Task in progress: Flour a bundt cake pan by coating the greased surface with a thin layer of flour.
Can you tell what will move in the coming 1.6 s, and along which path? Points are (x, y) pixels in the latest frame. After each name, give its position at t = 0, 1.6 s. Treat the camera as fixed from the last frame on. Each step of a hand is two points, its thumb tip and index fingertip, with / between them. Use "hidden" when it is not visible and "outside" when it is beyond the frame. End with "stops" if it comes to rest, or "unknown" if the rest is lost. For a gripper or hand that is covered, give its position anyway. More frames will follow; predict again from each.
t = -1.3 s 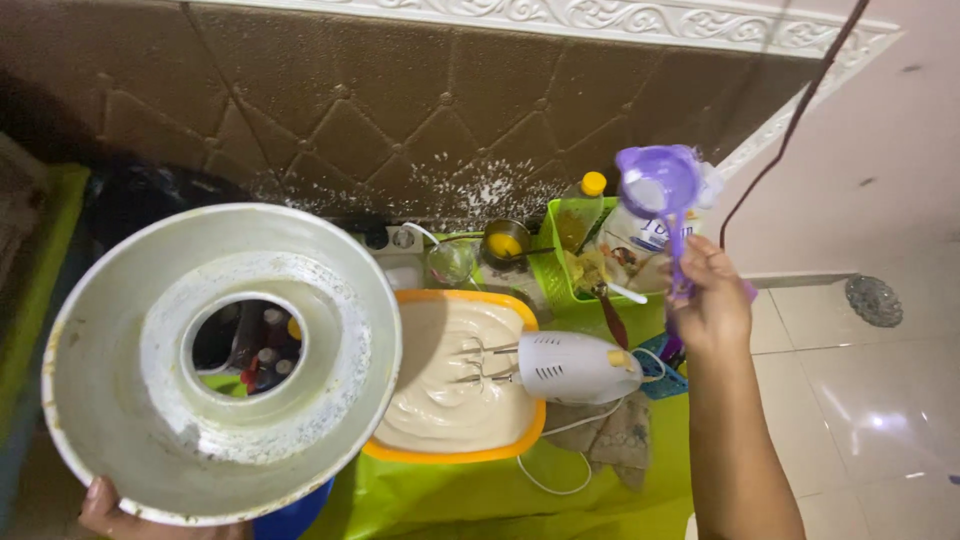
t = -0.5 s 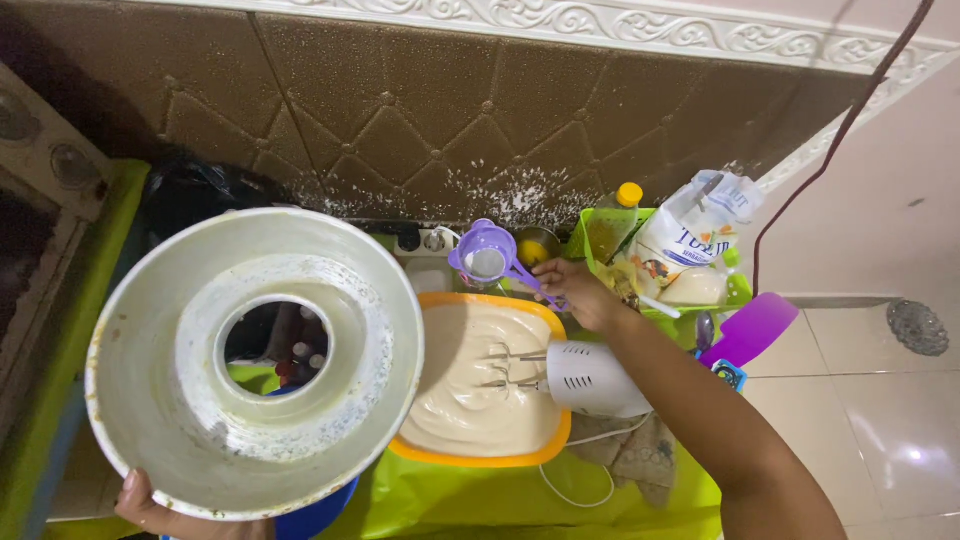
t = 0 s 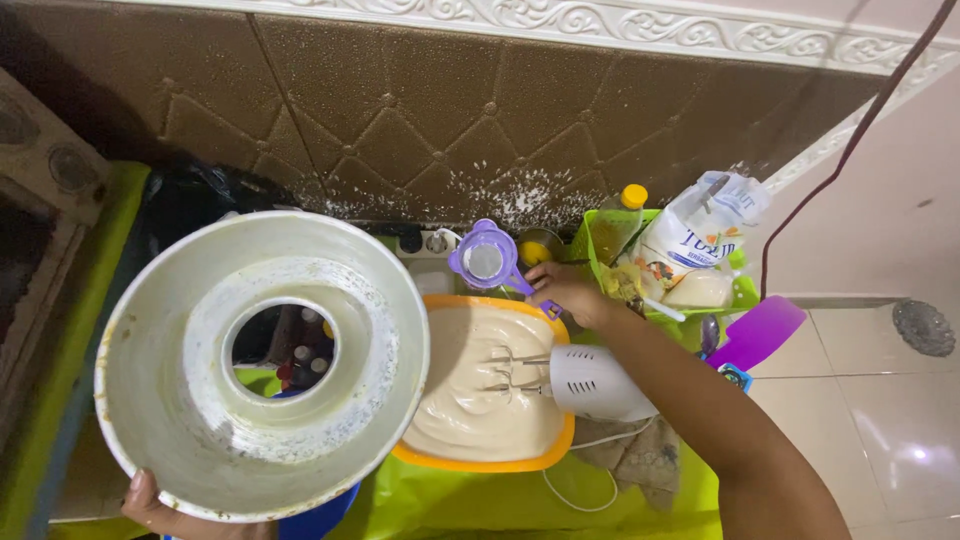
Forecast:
left hand: (173, 473)/(149, 450) (175, 476)/(166, 486)
right hand: (531, 302)/(524, 280) (513, 243)/(499, 226)

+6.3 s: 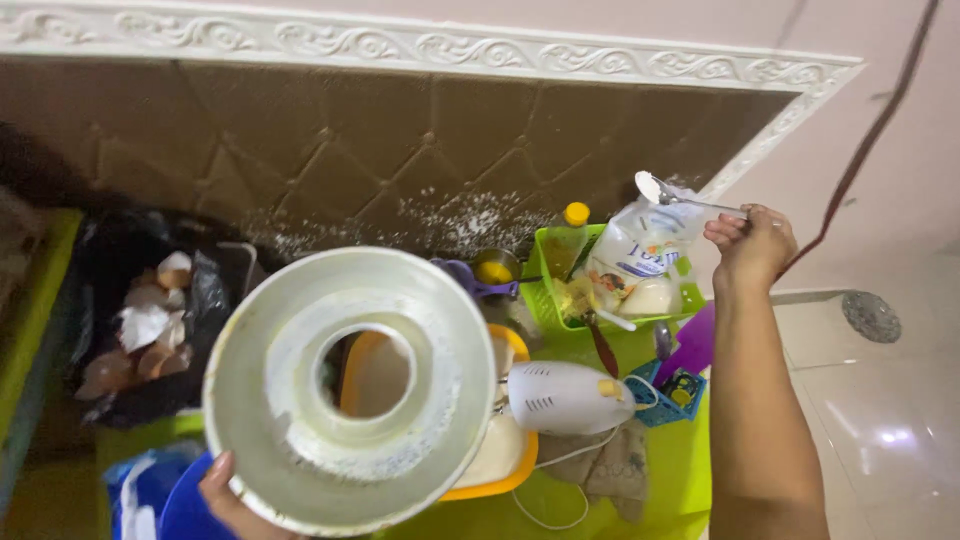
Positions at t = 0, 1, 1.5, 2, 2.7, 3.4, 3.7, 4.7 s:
metal bundt cake pan: (355, 384) (498, 493) (487, 495) (484, 501) (477, 480) (476, 480) (480, 484) (465, 471)
metal spoon: (682, 199) (533, 394) (517, 406) (511, 398) (519, 398) (504, 405) (496, 406) (521, 417)
left hand: outside/(269, 500) outside/(371, 475) outside/(360, 486) outside/(359, 482) outside/(357, 508) outside/(354, 518) outside/(360, 515) outside/(349, 526)
right hand: (762, 215)/(753, 206) (623, 368)/(613, 360) (603, 376)/(591, 368) (596, 367)/(583, 360) (604, 378)/(596, 363) (589, 379)/(581, 366) (571, 380)/(561, 368) (606, 419)/(597, 407)

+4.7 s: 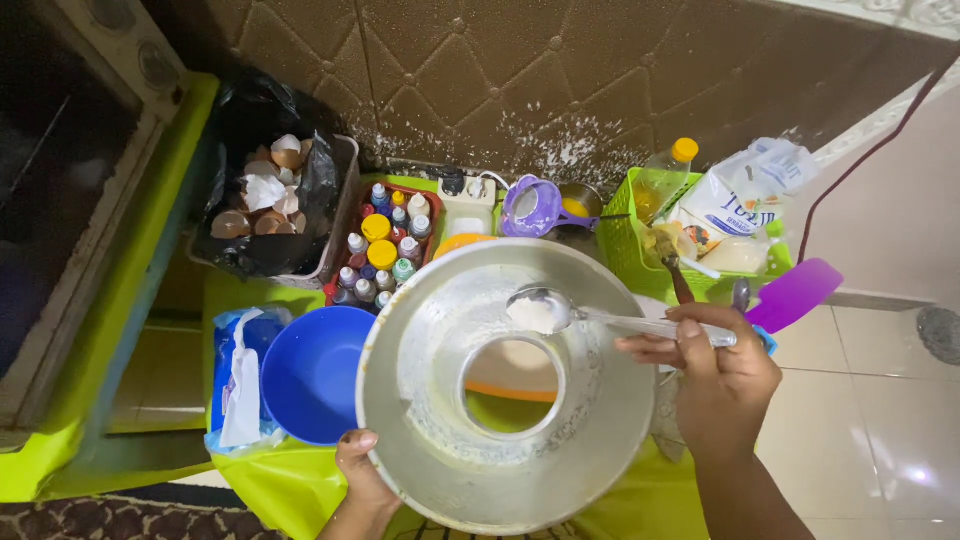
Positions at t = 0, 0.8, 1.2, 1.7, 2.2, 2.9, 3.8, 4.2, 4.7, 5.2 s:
metal bundt cake pan: (509, 386) (498, 380) (503, 386) (540, 399) (543, 397) (542, 397) (552, 396) (554, 394) (556, 393) (562, 393)
metal spoon: (600, 318) (612, 318) (612, 298) (588, 291) (582, 293) (588, 294) (554, 304) (548, 306) (550, 295) (553, 295)
left hand: (366, 441)/(398, 410) (355, 431)/(388, 398) (356, 415)/(388, 391) (438, 336)/(460, 300) (425, 333)/(451, 342) (425, 335)/(453, 345) (448, 339)/(467, 298) (447, 341)/(465, 304) (456, 329)/(475, 290) (464, 328)/(482, 287)
right hand: (687, 329)/(678, 319) (696, 332)/(689, 323) (702, 299)/(697, 286) (680, 253)/(655, 257) (675, 256)/(648, 263) (679, 259)/(651, 265) (621, 246)/(598, 265) (610, 246)/(591, 265) (612, 237)/(591, 257) (602, 241)/(585, 261)

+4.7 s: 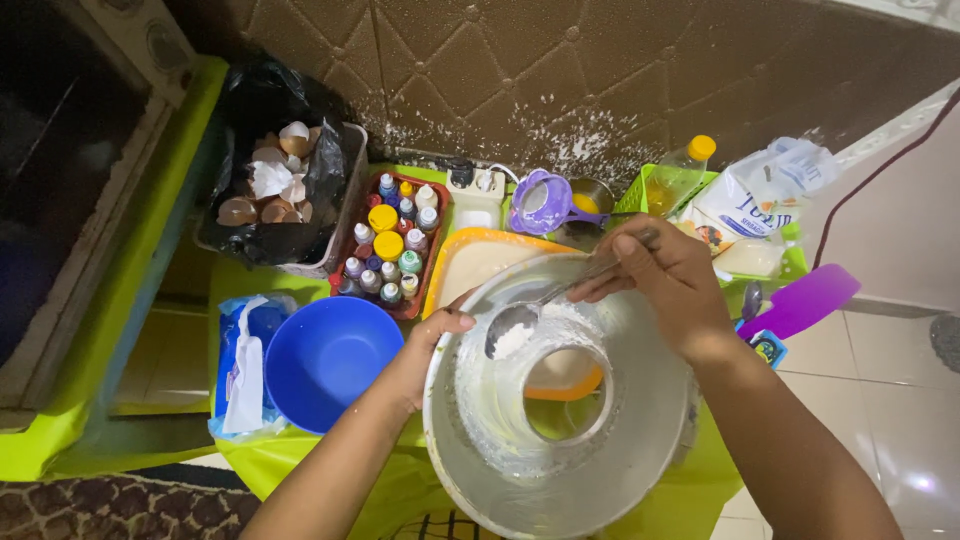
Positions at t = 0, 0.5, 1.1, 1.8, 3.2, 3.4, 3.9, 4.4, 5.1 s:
metal bundt cake pan: (561, 393) (567, 394) (548, 366) (518, 367) (509, 360) (508, 358) (503, 347) (488, 294) (590, 367)
metal spoon: (558, 294) (561, 295) (627, 276) (653, 326) (644, 328) (641, 324) (643, 320) (721, 311) (712, 352)
left hand: (461, 325)/(482, 286) (469, 324)/(489, 282) (417, 362)/(448, 339) (406, 453)/(416, 410) (398, 441)/(406, 407) (397, 442)/(413, 397) (393, 439)/(418, 394) (415, 402)/(427, 340) (511, 521)/(463, 336)
right hand: (625, 237)/(602, 256) (614, 240)/(595, 261) (743, 252)/(728, 246) (752, 367)/(734, 357) (725, 387)/(709, 375) (722, 389)/(709, 378) (714, 375)/(700, 378) (789, 358)/(781, 343) (755, 368)/(751, 360)

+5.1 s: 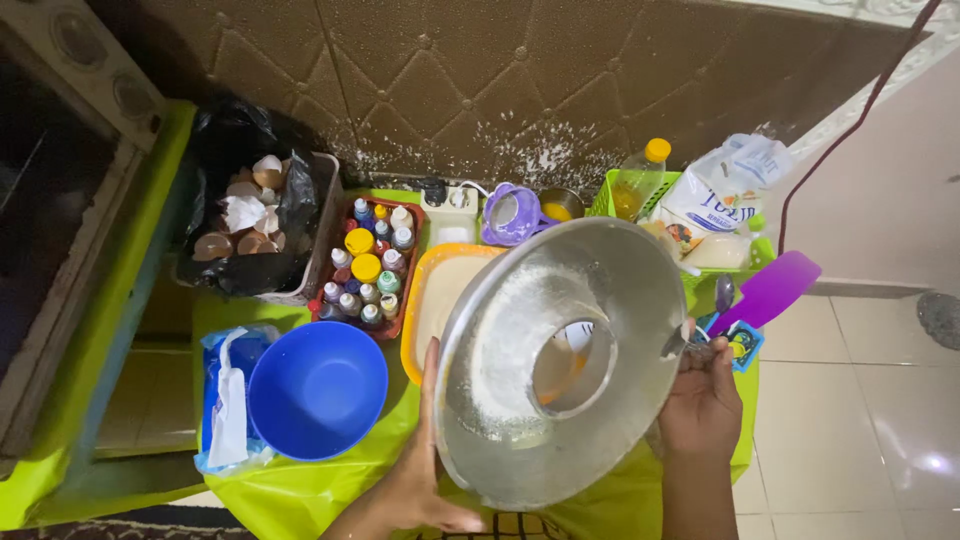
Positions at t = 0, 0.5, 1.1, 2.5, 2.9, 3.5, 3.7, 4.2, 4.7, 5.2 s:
metal bundt cake pan: (562, 364) (552, 375) (496, 324) hidden hidden (458, 332) (463, 324) (470, 348) (489, 384) (492, 386)
metal spoon: (686, 342) (675, 344) (731, 194) (773, 202) (785, 192) (782, 194) (760, 167) (622, 269) (595, 320) (583, 320)
left hand: (482, 517)/(433, 343) (436, 381)/(460, 352) (390, 387)/(413, 374) unknown
right hand: (727, 354)/(722, 347) (720, 351)/(713, 345) (808, 216)/(797, 201) (844, 210)/(827, 207) (846, 205)/(835, 196) (839, 219)/(831, 205) (827, 200)/(816, 185) (736, 278)/(716, 272) (685, 344)/(671, 336) (666, 334)/(651, 332)

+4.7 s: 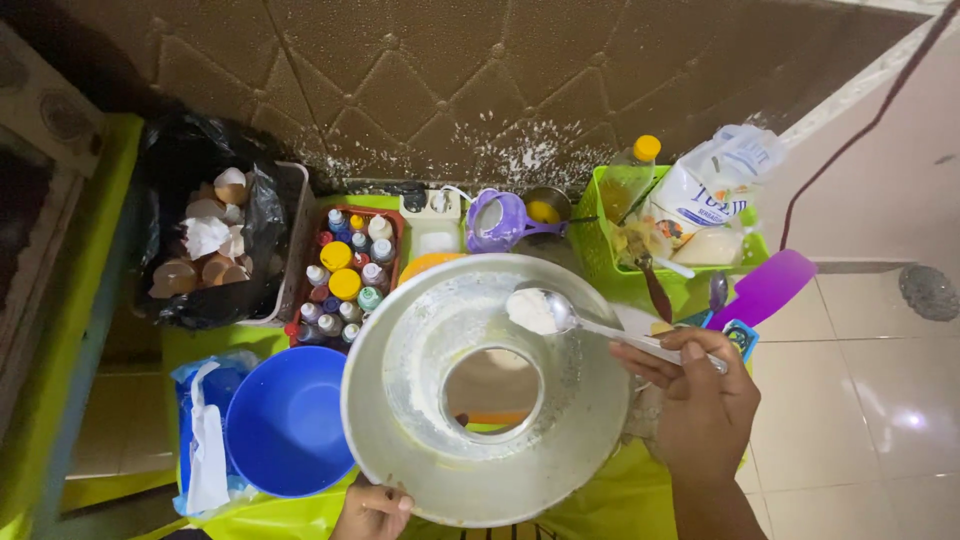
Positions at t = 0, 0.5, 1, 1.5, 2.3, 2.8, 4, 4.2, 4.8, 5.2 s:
metal bundt cake pan: (487, 390) (491, 394) (473, 379) (470, 378) (434, 358) (444, 347) stops
metal spoon: (597, 328) (585, 329) (581, 325) (568, 323) (588, 334) (578, 372) (572, 344) (566, 347) (555, 355) (550, 356)
left hand: (411, 502)/(408, 472) (406, 512)/(406, 432) (394, 504)/(396, 434) (393, 505)/(389, 423) (341, 448)/(362, 419) (319, 397)/(348, 367) (371, 475)/(398, 428) stops
right hand: (693, 352)/(677, 343) (672, 341)/(656, 339) (671, 348)/(656, 340) (653, 345)/(637, 339) (694, 347)/(675, 343) (650, 363)/(650, 355) (619, 388)/(624, 384) (606, 393)/(618, 389) (581, 400)/(598, 397) (573, 405)/(590, 397)

